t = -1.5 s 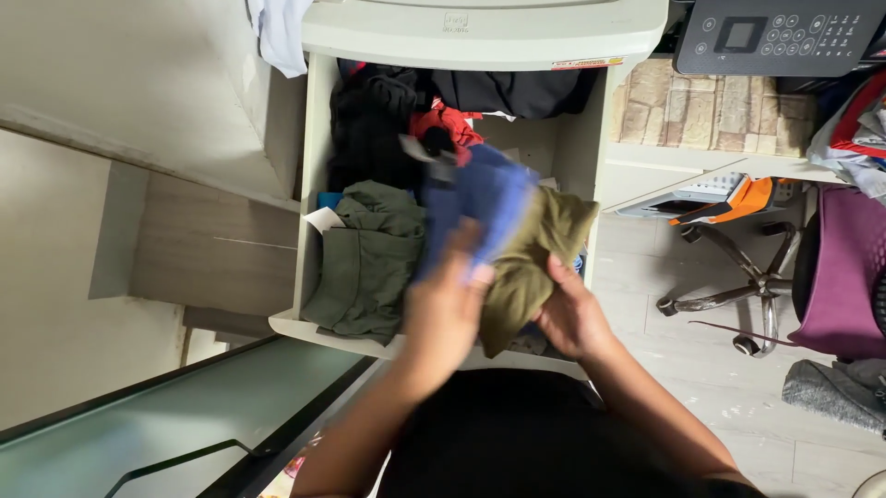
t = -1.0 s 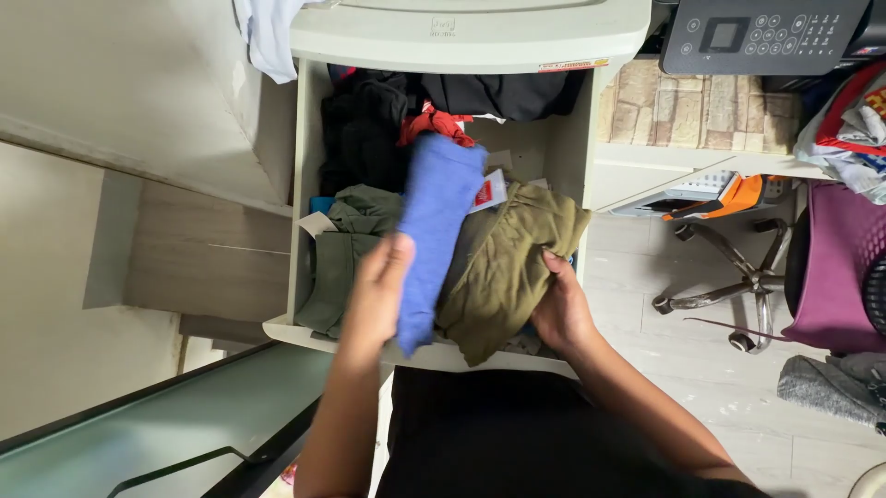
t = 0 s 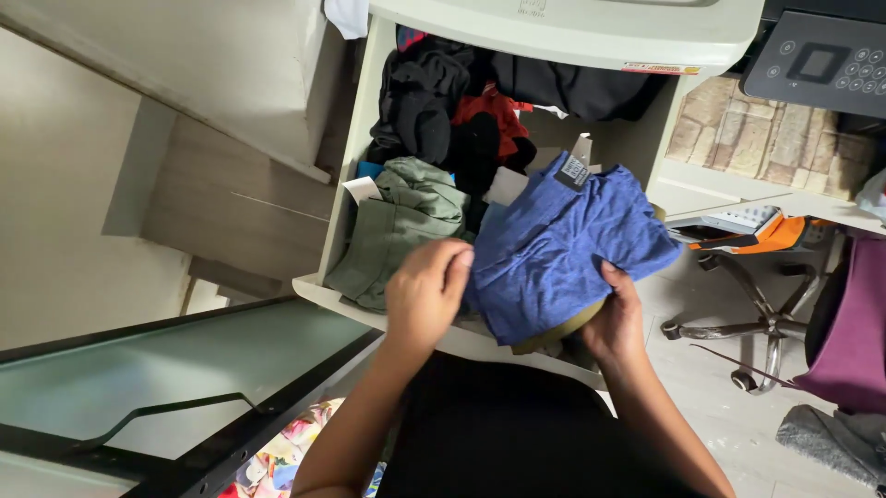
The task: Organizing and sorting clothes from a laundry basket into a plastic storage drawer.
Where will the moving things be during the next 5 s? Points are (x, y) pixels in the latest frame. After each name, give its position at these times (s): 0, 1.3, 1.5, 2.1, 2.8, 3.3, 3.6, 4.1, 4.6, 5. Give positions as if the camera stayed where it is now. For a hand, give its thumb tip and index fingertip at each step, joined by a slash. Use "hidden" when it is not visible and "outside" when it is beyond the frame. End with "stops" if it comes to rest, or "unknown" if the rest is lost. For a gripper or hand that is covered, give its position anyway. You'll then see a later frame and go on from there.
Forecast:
olive underwear: (556, 332) (619, 218) (631, 196) (636, 45) (596, 94) (588, 145) hidden hidden hidden hidden
periwinkle blue underwear: (568, 252) (626, 275) (620, 250) (602, 174) (585, 99) (596, 179) hidden hidden hidden hidden
sage green underwear: (395, 228) (559, 232) (556, 217) (571, 158) (531, 126) (556, 192) (565, 188) (596, 175) (635, 144) (635, 144)
stack of blue and gray underwear: hidden hidden (544, 305) (544, 305) (544, 305) (544, 305) (544, 305) (544, 305) (548, 276) (558, 232)
left hand: (474, 258)/(473, 249) (571, 317)/(582, 255) (528, 298)/(547, 254) (493, 175)/(510, 115) (479, 139)/(508, 107) (531, 181)/(539, 172) (548, 156)/(545, 144) (571, 167)/(551, 118) (546, 324)/(596, 289) (533, 237)/(547, 202)
right hand: (608, 268)/(588, 249) (602, 281)/(585, 245) (565, 251)/(577, 221) (601, 165)/(598, 109) (587, 77)/(592, 47) (590, 101)/(593, 75) (589, 101)/(594, 73) (588, 102)/(591, 82) (569, 104)/(587, 84) (657, 135)/(648, 105)

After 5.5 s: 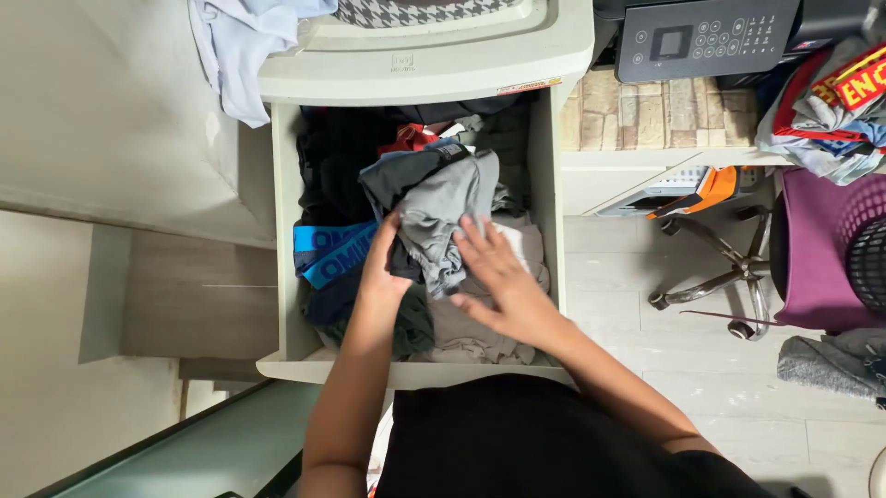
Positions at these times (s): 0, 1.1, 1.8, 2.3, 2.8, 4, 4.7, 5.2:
stack of blue and gray underwear: (433, 210) (499, 160) (489, 158) (489, 158) (489, 158) (489, 158) hidden hidden
navy underwear with blue waistband: (332, 270) (332, 270) (351, 256) (366, 257) (370, 239) (506, 138) stops
green briefs with black waistband: (408, 329) (408, 329) (408, 329) (408, 329) (408, 329) (366, 303) (413, 244) (465, 251)
left hand: (398, 211)/(418, 196) (528, 182)/(528, 147) (369, 265)/(341, 244) (375, 256)/(353, 216) (366, 205)/(359, 196) (344, 262)/(333, 236) (397, 239)/(383, 199) (472, 325)/(471, 289)
right hand: (461, 294)/(458, 236) (601, 244)/(635, 203) (521, 259)/(525, 215) (463, 293)/(451, 256) (485, 267)/(479, 239) (420, 306)/(407, 291) (493, 249)/(478, 231) (534, 241)/(523, 226)

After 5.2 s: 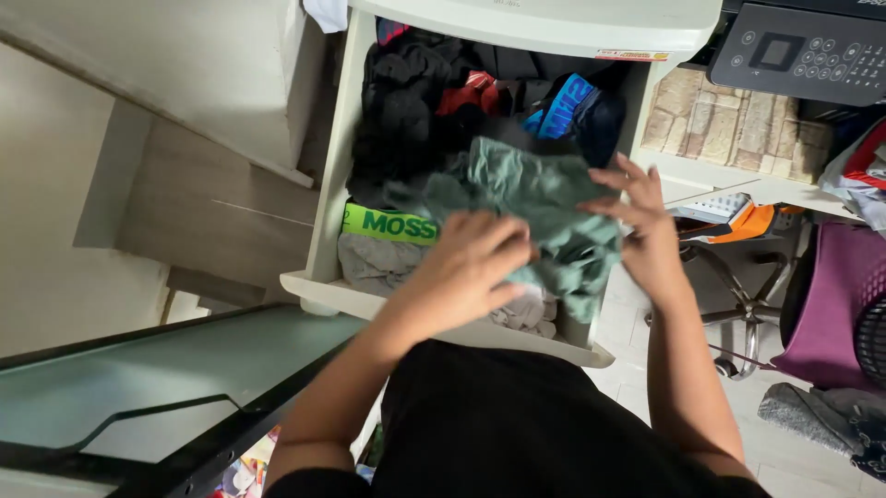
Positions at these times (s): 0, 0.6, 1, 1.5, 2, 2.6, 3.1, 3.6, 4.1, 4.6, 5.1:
green briefs with black waistband: (540, 214) (524, 240) (506, 229) (548, 219) (542, 197) (460, 205) stops
light gray briefs with lime waistband: (383, 249) (383, 249) (383, 249) (383, 249) (383, 249) (406, 252) (369, 203) (517, 271) (558, 242) (463, 77) (542, 190)
left hand: (514, 296)/(525, 259) (502, 179)/(475, 170) (464, 172)/(448, 147) (479, 168)/(478, 141) (475, 170)/(461, 129) (411, 228)/(412, 201) (387, 186)/(358, 157) (582, 352)/(609, 331) (567, 313)/(590, 226) (451, 138)/(459, 119) (511, 248)/(554, 208)
right hand: (591, 226)/(583, 208) (559, 218)/(556, 196) (548, 201)/(568, 174) (564, 196)/(584, 154) (584, 218)/(615, 169) (576, 230)/(584, 189) (550, 243)/(552, 207) (575, 261)/(567, 236) (542, 269)/(533, 225) (760, 223)/(687, 165) (584, 259)/(607, 182)

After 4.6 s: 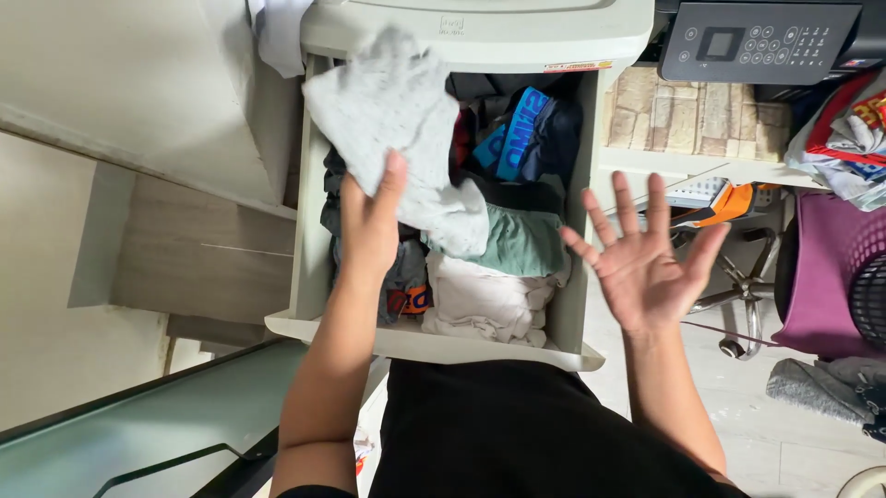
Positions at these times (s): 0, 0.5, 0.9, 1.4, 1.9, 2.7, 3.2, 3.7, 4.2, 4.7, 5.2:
light gray briefs with lime waistband: (399, 138) (505, 219) (502, 229) (502, 229) (502, 229) (502, 229) (502, 229) (502, 229) (502, 229) hidden hidden
gray boxers with red waistband: (401, 270) (401, 270) (401, 270) (365, 270) (396, 251) (450, 294) (561, 173) (521, 224) (532, 191) (517, 215) (548, 210)
left hand: (416, 174)/(423, 154) (494, 267)/(530, 225) (424, 241)/(424, 207) (372, 249)/(364, 231) (374, 234)/(370, 209) (487, 296)/(463, 243) (427, 168)/(407, 127) (459, 271)/(462, 249) (475, 177)/(467, 129) (448, 222)/(451, 198) (444, 278)/(435, 251)
right hand: (722, 228)/(647, 177) (560, 277)/(573, 200) (518, 271)/(507, 220) (509, 290)/(501, 238) (508, 262)/(485, 234) (497, 323)/(491, 280) (682, 191)/(706, 159) (584, 299)/(585, 288) (592, 227)/(640, 186) (595, 251)/(608, 224) (493, 220)/(504, 173)

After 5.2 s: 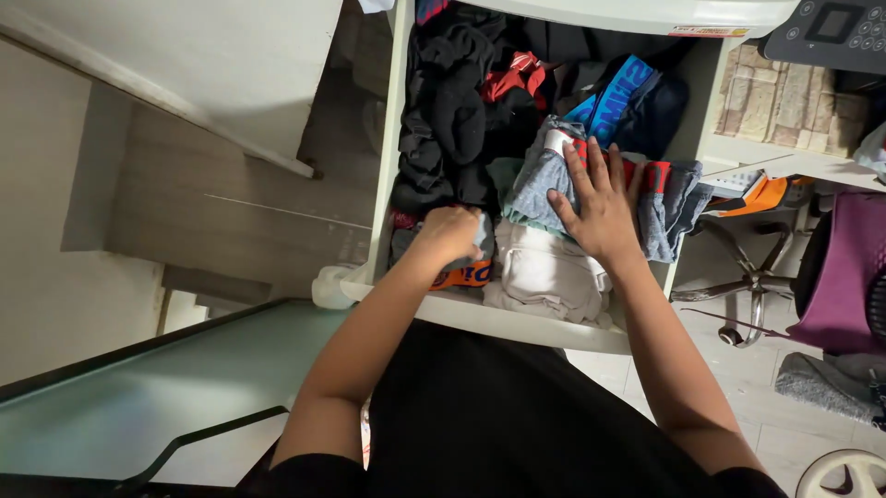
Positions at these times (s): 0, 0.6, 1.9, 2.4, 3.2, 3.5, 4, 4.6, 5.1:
gray briefs with orange waistband: (450, 256) (522, 166) (610, 268) (641, 231) (579, 248) (557, 262) (568, 303) (704, 57) (645, 100)
left hand: (479, 252)/(470, 223) (477, 124)/(474, 112) (562, 269)/(566, 210) (511, 183)/(498, 126) (460, 234)/(491, 226) (481, 267)/(496, 244) (541, 336)/(549, 298) (650, 123)/(704, 111) (512, 194)/(532, 168)
right hand: (550, 194)/(568, 144) (568, 257)/(590, 169) (586, 254)/(627, 226) (732, 239)/(739, 227) (677, 311)/(671, 296) (590, 292)/(607, 250) (583, 301)/(578, 293) (763, 314)/(786, 269) (646, 247)/(659, 201)

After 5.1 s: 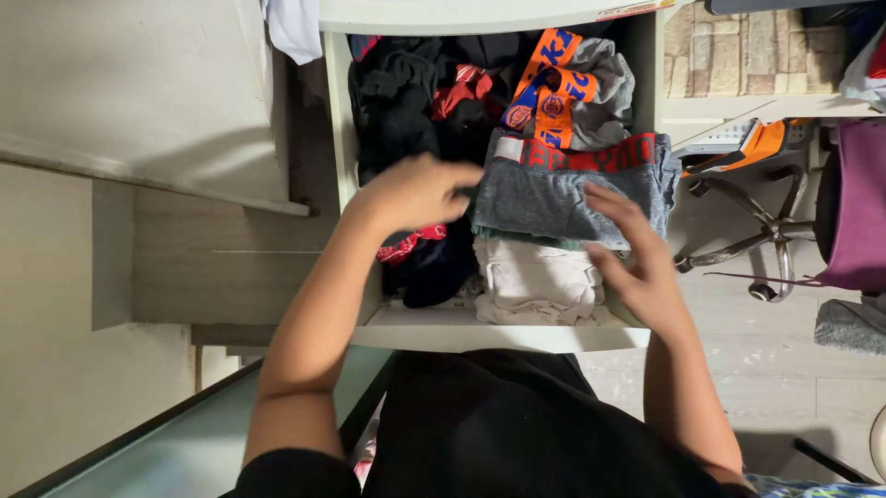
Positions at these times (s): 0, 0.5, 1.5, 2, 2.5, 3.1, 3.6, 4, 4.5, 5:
red paisley bandana: (411, 243) (411, 243) (392, 152) (459, 223) (474, 222) (407, 205) (495, 259) (525, 338) (405, 39) hidden
pile of black socks: (397, 108) (424, 109) (409, 119) stops
left hand: (467, 212)/(484, 182) (413, 98)/(435, 69) (399, 158)/(377, 114) (435, 237)/(418, 157) (485, 258)/(483, 215) (390, 229)/(385, 181) (419, 227)/(402, 174) (507, 346)/(520, 299) (409, 101)/(423, 70) (395, 57)/(396, 38)
right hand: (596, 247)/(600, 199) (539, 246)/(532, 197) (537, 256)/(537, 199) (503, 277)/(533, 195) (520, 257)/(526, 226) (573, 266)/(576, 223) (525, 290)/(515, 279) (546, 342)/(537, 335) (557, 233)/(550, 215) (559, 232)/(548, 217)

